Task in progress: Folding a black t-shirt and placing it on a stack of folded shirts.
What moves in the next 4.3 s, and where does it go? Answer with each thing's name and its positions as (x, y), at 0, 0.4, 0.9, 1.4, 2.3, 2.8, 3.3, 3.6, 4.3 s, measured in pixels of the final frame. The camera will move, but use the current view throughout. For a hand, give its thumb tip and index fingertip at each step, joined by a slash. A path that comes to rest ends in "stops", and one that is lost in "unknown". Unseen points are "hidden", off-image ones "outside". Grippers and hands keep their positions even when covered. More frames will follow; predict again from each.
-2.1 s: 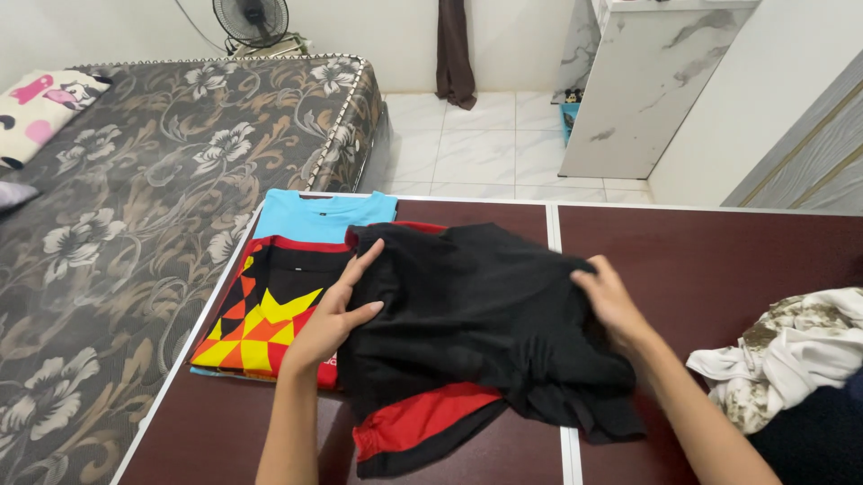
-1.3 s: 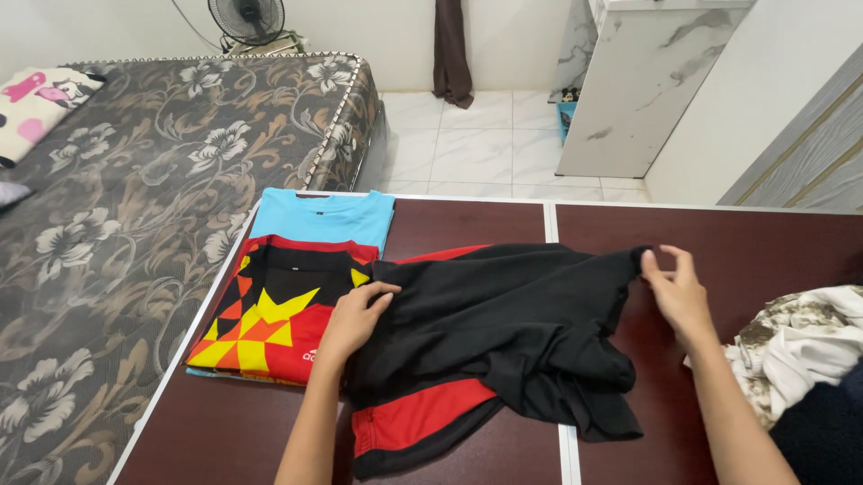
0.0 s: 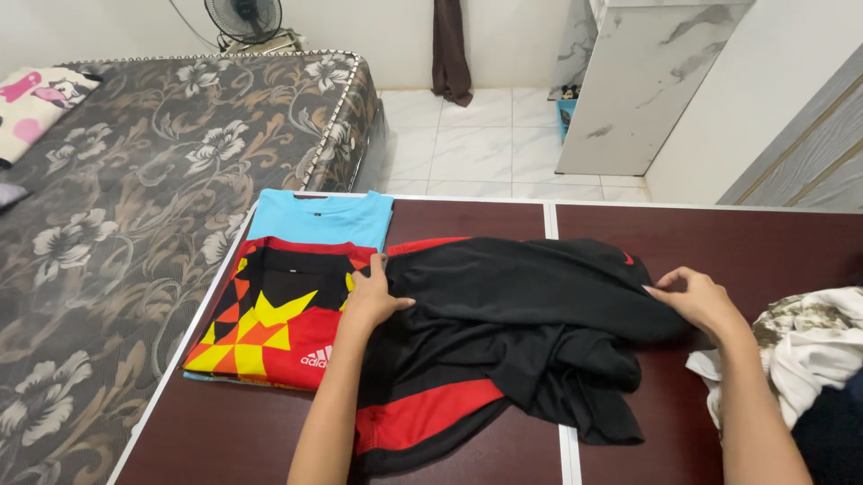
black shorts with red side panels: (499, 339) (501, 336) (502, 336) (503, 337) (503, 323) (498, 312) stops
left hand: (408, 302)/(379, 252) (408, 311)/(403, 261) (406, 323)/(404, 247) (404, 314)/(404, 243) (393, 271)/(393, 227) (394, 245)/(386, 209) (405, 280)/(393, 236) (388, 347)/(366, 314) (383, 393)/(364, 375)
right hand: (651, 291)/(666, 285) (628, 267)/(652, 260) (649, 247)/(658, 233) (661, 251)/(673, 244) (681, 236)/(694, 200) (623, 220)/(648, 174) (611, 264)/(626, 257) (618, 379)/(635, 361) (672, 291)/(673, 284)

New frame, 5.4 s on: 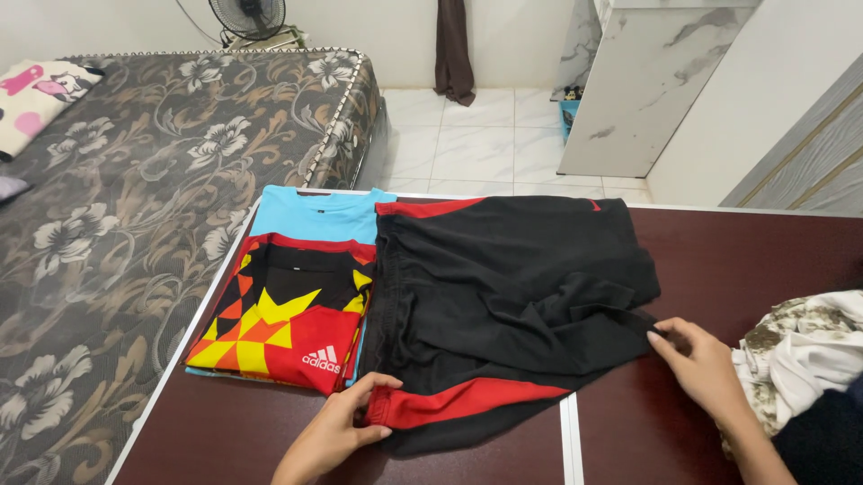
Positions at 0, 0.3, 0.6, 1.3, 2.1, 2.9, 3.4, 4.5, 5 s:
black shorts with red side panels: (504, 318) (507, 317) (515, 317) (513, 322) (517, 337) (513, 343) (517, 354) (535, 358) (549, 361)
left hand: (390, 436)/(398, 387) (385, 431)/(394, 384) (378, 426)/(384, 382) (372, 458)/(381, 408) (355, 465)/(366, 432) (377, 440)/(373, 362) outside/(366, 423) (412, 249)/(401, 228) (432, 248)/(409, 237)
right hand: (652, 336)/(657, 331) (702, 312)/(695, 311) (706, 314)/(716, 311) (694, 388)/(697, 351) (696, 468)/(670, 411) outside/(667, 424) outside/(688, 467) (666, 303)/(674, 279) (654, 291)/(671, 267)

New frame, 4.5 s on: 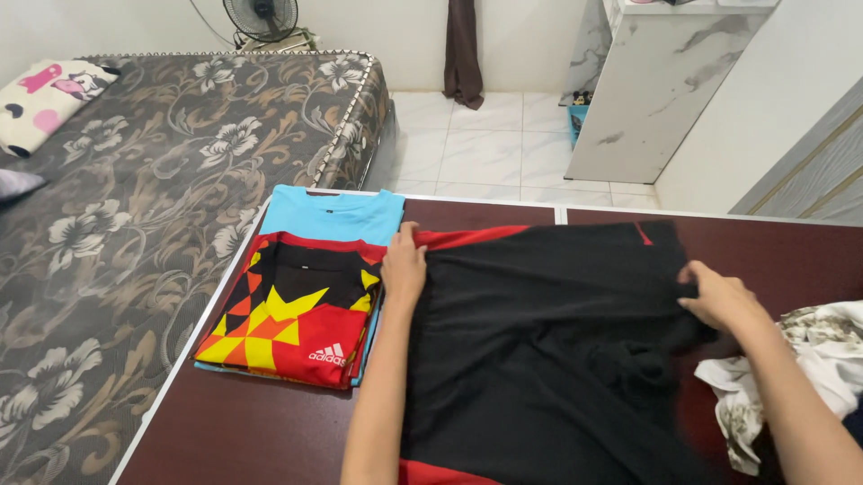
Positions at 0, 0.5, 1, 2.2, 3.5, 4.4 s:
black shorts with red side panels: (546, 357) (560, 360) (563, 362) (555, 356) (541, 352) (541, 352)
left hand: (423, 247)/(413, 226) (443, 246)/(420, 234) (447, 317)/(425, 307) (451, 266)/(415, 232) (409, 262)/(396, 232) (407, 261)/(397, 231)
right hand: (679, 303)/(687, 278) (667, 290)/(684, 266) (653, 292)/(675, 267) (670, 264)/(704, 235) (680, 266)/(695, 263) (668, 305)/(675, 288)

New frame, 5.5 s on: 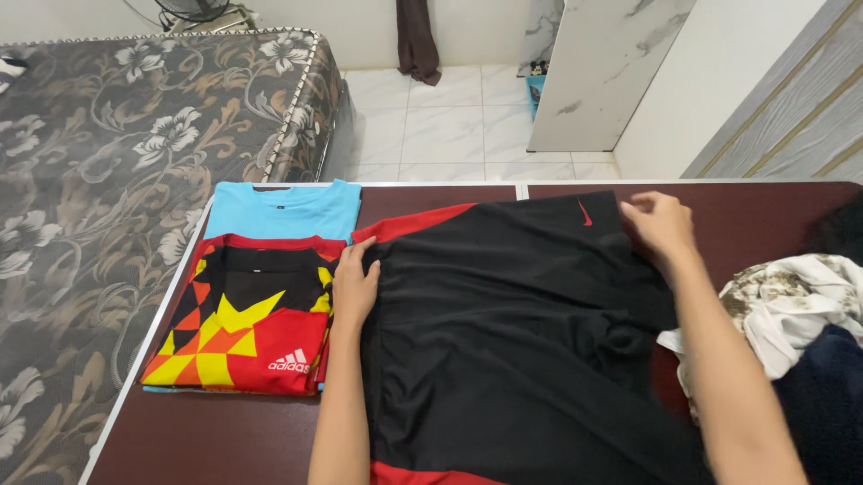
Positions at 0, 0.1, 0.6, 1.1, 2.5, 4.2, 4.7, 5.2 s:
black shorts with red side panels: (512, 344) (511, 344) (515, 352) (517, 344) (523, 338) (513, 335) (517, 336) (540, 289)
left hand: (377, 262)/(370, 236) (376, 262)/(370, 238) (374, 256)/(370, 235) (368, 252)/(365, 222) (494, 229)/(500, 198) (343, 411)/(404, 379) (377, 418)/(400, 397) (372, 297)/(381, 298)
right hand: (623, 206)/(637, 198) (608, 197)/(625, 192) (626, 248)/(613, 216) (670, 187)/(669, 164) (538, 436)/(525, 385) unknown

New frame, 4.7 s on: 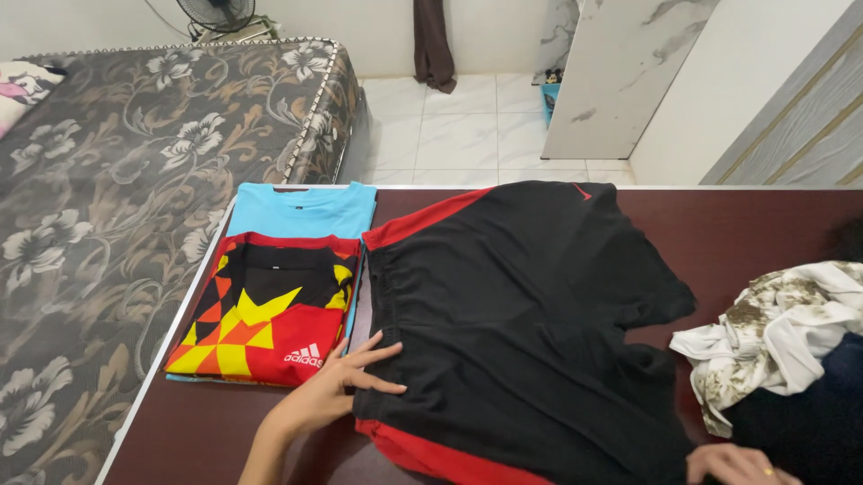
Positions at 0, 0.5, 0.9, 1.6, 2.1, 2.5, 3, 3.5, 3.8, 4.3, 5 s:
black shorts with red side panels: (520, 337) (543, 290) (522, 254) (521, 276) (514, 284) (516, 287) (518, 279) (513, 300) (511, 300) (514, 303) (521, 311)
left hand: (381, 410)/(404, 391) (379, 294)/(388, 296) (382, 242)/(378, 244) (397, 334)/(403, 270) (385, 330)/(387, 260) (388, 320)/(376, 257) (385, 306)/(386, 256) (381, 341)/(396, 288) (386, 305)/(374, 258) (650, 322)/(646, 304) (486, 248)/(501, 211)
right hand: (707, 477)/(705, 471) (693, 230)/(690, 224) (612, 185)/(622, 171) (664, 309)/(675, 293) (638, 334)/(660, 334) (615, 357)/(627, 336) (668, 384)/(656, 359) (627, 370)/(641, 364) (631, 359)/(645, 339) (632, 370)/(626, 338) (587, 447)/(557, 411)

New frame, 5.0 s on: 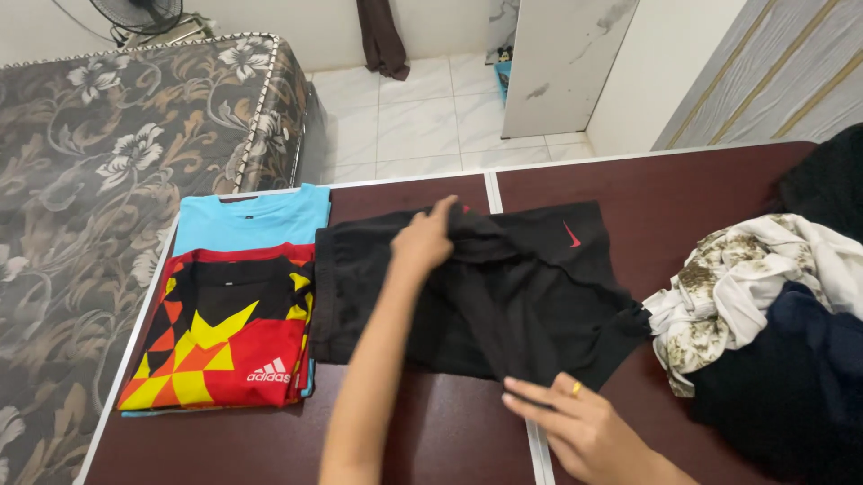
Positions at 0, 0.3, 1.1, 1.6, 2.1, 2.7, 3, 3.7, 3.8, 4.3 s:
black shorts with red side panels: (479, 296) (483, 311) (488, 319) (499, 323) (502, 323) (518, 312) (514, 314) (526, 307) (525, 305) (507, 314)
left hand: (441, 237)/(452, 198) (368, 320)/(400, 313) (573, 199)/(564, 185) (590, 182)/(572, 169) (583, 178)/(604, 177) (585, 126)/(584, 129) (578, 136)/(574, 142) (593, 194)/(615, 140) (573, 194)/(578, 149) (483, 271)/(469, 224)
right hand: (550, 422)/(517, 392) (531, 483)/(501, 467) (625, 329)/(635, 302) (674, 365)/(689, 348) (666, 360)/(688, 348) (675, 366)/(706, 369) (694, 358)/(715, 366) (691, 362)/(710, 335) (677, 353)/(691, 323) (552, 377)/(543, 316)

